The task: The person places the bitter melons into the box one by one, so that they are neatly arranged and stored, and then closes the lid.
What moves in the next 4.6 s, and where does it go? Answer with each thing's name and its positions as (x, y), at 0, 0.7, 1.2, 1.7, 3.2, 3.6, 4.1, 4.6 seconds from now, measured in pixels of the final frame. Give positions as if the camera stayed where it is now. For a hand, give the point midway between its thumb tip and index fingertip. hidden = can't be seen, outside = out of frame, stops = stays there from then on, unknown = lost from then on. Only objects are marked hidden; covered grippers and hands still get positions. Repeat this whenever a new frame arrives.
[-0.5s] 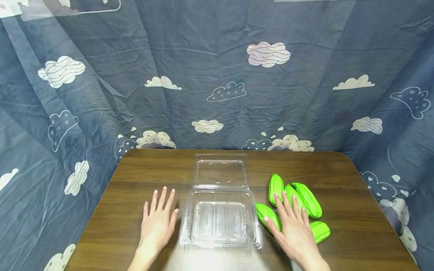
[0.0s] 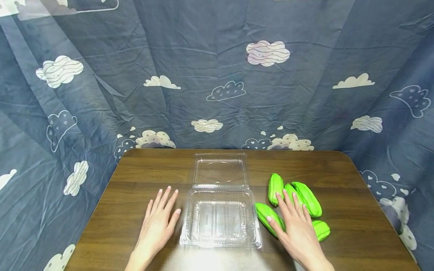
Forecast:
green bitter melon: (317, 230) (317, 230) (317, 230) (312, 233) (308, 237) (307, 233) (296, 226) (280, 218)
left hand: (186, 200) (192, 204) (194, 208) stops
right hand: (277, 204) (291, 204) (307, 212) (316, 223) (315, 235) (314, 233) (303, 226) (288, 219)

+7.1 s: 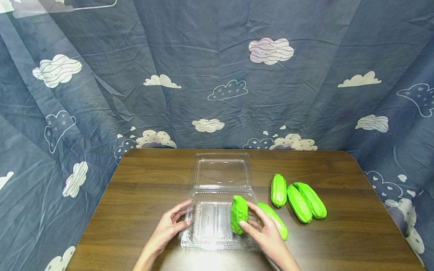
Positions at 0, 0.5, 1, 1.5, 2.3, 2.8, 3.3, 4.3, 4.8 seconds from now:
green bitter melon: (239, 215) (229, 214) (219, 214) (210, 214) (204, 214) (202, 216) stops
right hand: (249, 212) (237, 211) (227, 211) (218, 211) (212, 209) (211, 210) stops

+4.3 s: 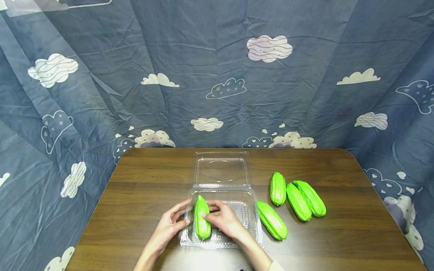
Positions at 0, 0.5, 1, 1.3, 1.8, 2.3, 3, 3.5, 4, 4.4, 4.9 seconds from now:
green bitter melon: (272, 221) (272, 221) (272, 221) (272, 221) (272, 221) (272, 221) (272, 221) (271, 219) (272, 220) (272, 219) (272, 209)
right hand: (212, 209) (209, 210) (214, 208) (217, 207) (227, 211) (247, 213) (269, 214) (274, 213) (277, 214) (278, 214) (279, 209)

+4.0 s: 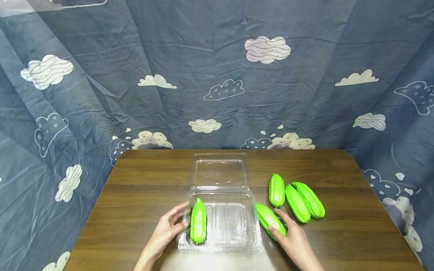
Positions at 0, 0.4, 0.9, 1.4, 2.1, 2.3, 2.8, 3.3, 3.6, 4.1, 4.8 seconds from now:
green bitter melon: (271, 222) (271, 221) (271, 211) (265, 207) (246, 204) (241, 205) (232, 208) (221, 210) (216, 214) (214, 218) (213, 220)
right hand: (276, 216) (277, 216) (278, 211) (273, 207) (254, 206) (249, 207) (240, 210) (230, 210) (225, 209) (222, 213) (224, 214)

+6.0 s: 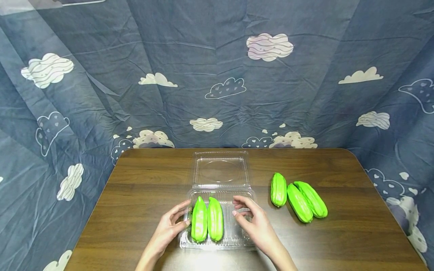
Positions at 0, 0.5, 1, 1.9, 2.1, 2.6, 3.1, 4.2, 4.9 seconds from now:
green bitter melon: (279, 190) (279, 190) (279, 190) (274, 187) (273, 186) (270, 188) (269, 189) (263, 189) (253, 197)
right hand: (239, 204) (266, 192) (277, 186) (279, 181) (279, 181) (276, 182) (275, 183) (269, 187) (259, 195)

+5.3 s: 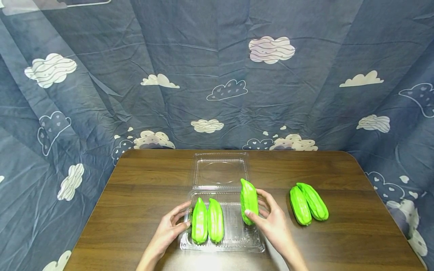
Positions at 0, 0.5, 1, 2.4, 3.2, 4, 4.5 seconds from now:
green bitter melon: (249, 202) (242, 209) (234, 214) (231, 219) (230, 220) stops
right hand: (255, 200) (248, 206) (240, 208) (236, 209) (238, 211) stops

